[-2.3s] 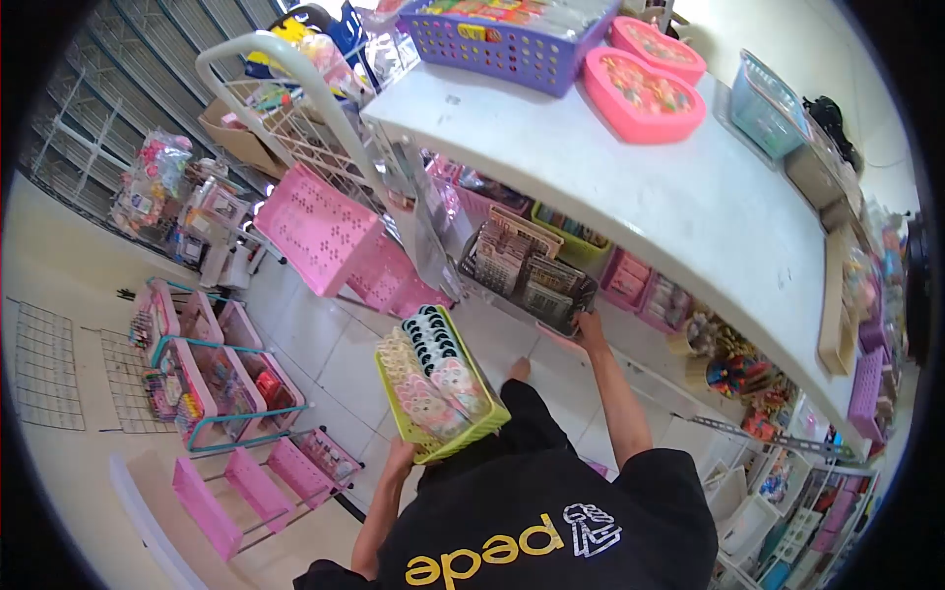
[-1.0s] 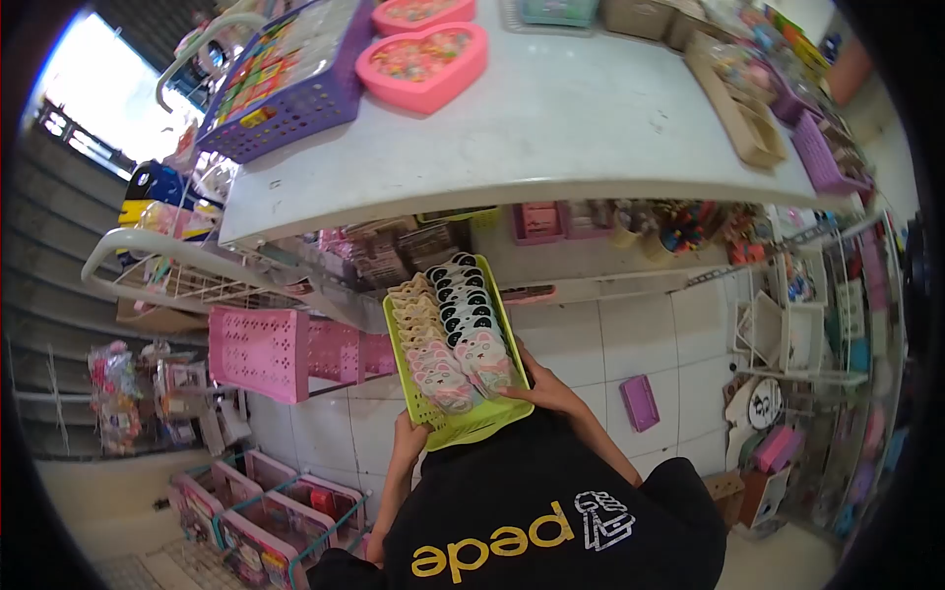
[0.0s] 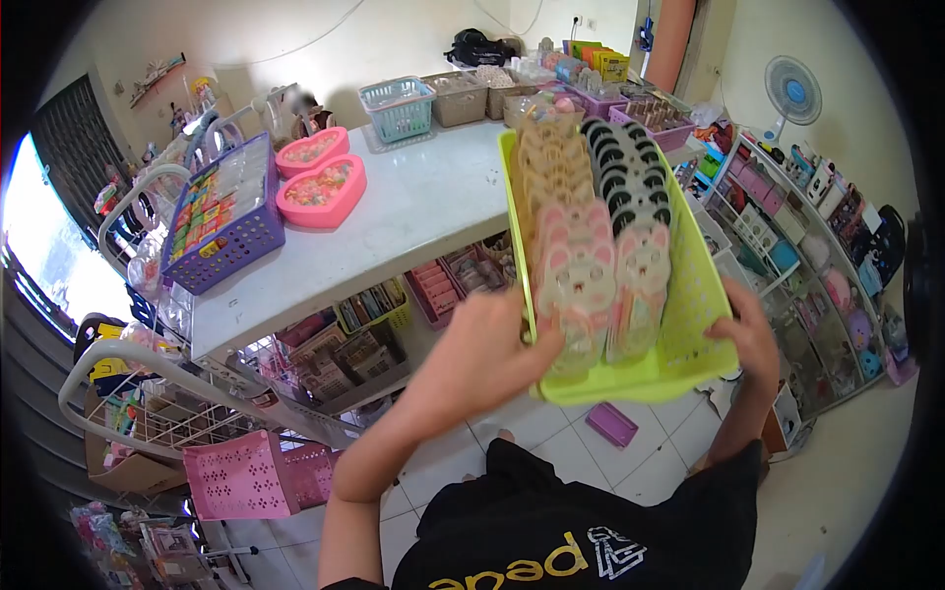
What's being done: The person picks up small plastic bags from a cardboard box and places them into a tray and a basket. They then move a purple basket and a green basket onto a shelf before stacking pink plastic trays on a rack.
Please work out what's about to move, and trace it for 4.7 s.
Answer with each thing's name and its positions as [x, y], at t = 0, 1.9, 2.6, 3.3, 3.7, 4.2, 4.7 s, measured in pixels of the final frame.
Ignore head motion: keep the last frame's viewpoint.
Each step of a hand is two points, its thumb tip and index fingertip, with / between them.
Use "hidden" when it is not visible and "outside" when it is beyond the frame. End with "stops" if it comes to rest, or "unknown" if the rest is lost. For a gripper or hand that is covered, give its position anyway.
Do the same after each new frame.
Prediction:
lime green basket of animal-shaped items: [613, 258] [492, 131] stops
empty purple basket: [611, 423] [611, 423] [611, 423] [603, 437] [526, 452] [422, 462] [373, 343]
left hand: [552, 330]/[531, 313] [558, 301]/[544, 297] [592, 415]/[583, 408] [571, 443]/[562, 444] [488, 476]/[473, 476] [405, 525]/[389, 517] [353, 457]/[304, 437]
right hand: [713, 331]/[696, 283] [697, 299]/[686, 296] [626, 438]/[631, 442] [630, 438]/[628, 434] [563, 435]/[562, 433] [458, 400]/[454, 390] [453, 257]/[468, 211]

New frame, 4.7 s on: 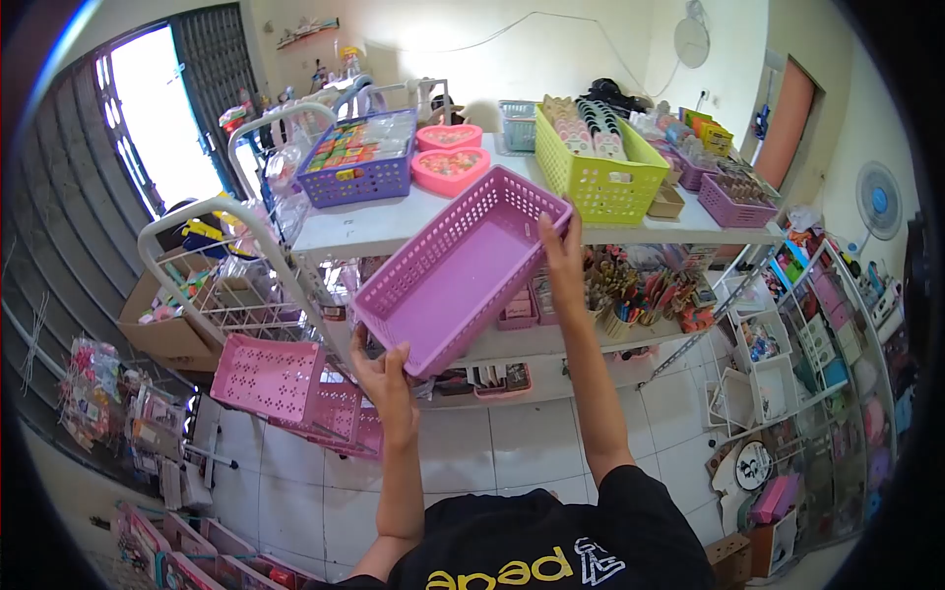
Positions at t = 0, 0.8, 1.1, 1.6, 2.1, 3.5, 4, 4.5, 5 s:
empty purple basket: [461, 270] [530, 260] [530, 256] [541, 197] hidden [541, 201] [537, 187] [520, 194] [431, 211]
long brown tray with small plastic bags: [666, 199] [666, 199] [666, 199] [666, 199] [666, 199] [701, 192] [689, 189] [672, 169] [672, 169]
left hand: [404, 350]/[368, 328] [429, 280]/[415, 267] [478, 186]/[466, 155] [505, 224]/[476, 202] unknown
right hand: [541, 225]/[561, 204] [575, 301]/[564, 267] [580, 286]/[565, 260] [570, 230]/[570, 214] [652, 203]/[674, 195] [713, 237]/[720, 233] [694, 233]/[706, 228] [672, 203]/[698, 190] [623, 187]/[651, 175]

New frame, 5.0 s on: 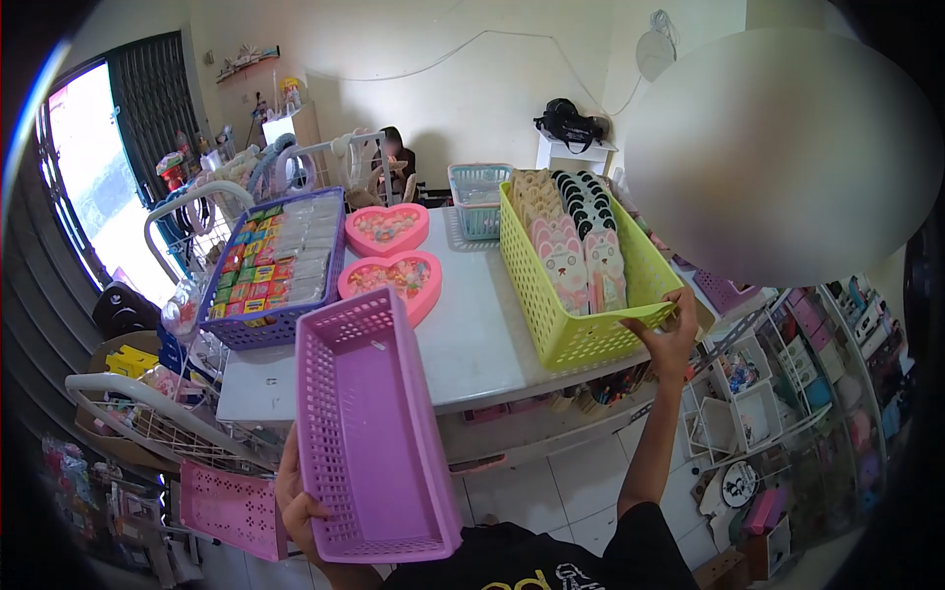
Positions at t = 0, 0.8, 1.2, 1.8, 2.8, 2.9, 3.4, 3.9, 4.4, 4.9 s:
lime green basket of animal-shaped items: [583, 268] [651, 338] [628, 309] [608, 279] [603, 270] [603, 270] [603, 270] hidden hidden hidden
empty purple basket: [372, 428] [469, 385] [514, 328] [498, 288] [503, 281] [503, 281] [503, 281] hidden hidden hidden
pink tiered tray rack: [233, 509] [233, 509] [233, 509] [233, 509] [233, 509] [235, 511] [244, 553] outside outside hidden
left hand: [324, 508]/[312, 418] [402, 448]/[403, 362] [478, 361]/[467, 299] [473, 305]/[472, 260] [243, 544]/[247, 547] [253, 536]/[259, 537] [259, 589]/[262, 586] outside unknown
right hand: [626, 321]/[663, 303] [713, 401]/[748, 392] [677, 371]/[714, 359] [663, 325]/[686, 317] [351, 540]/[345, 524] [322, 561]/[316, 543] [280, 555]/[277, 547] outside/[230, 574] outside unknown

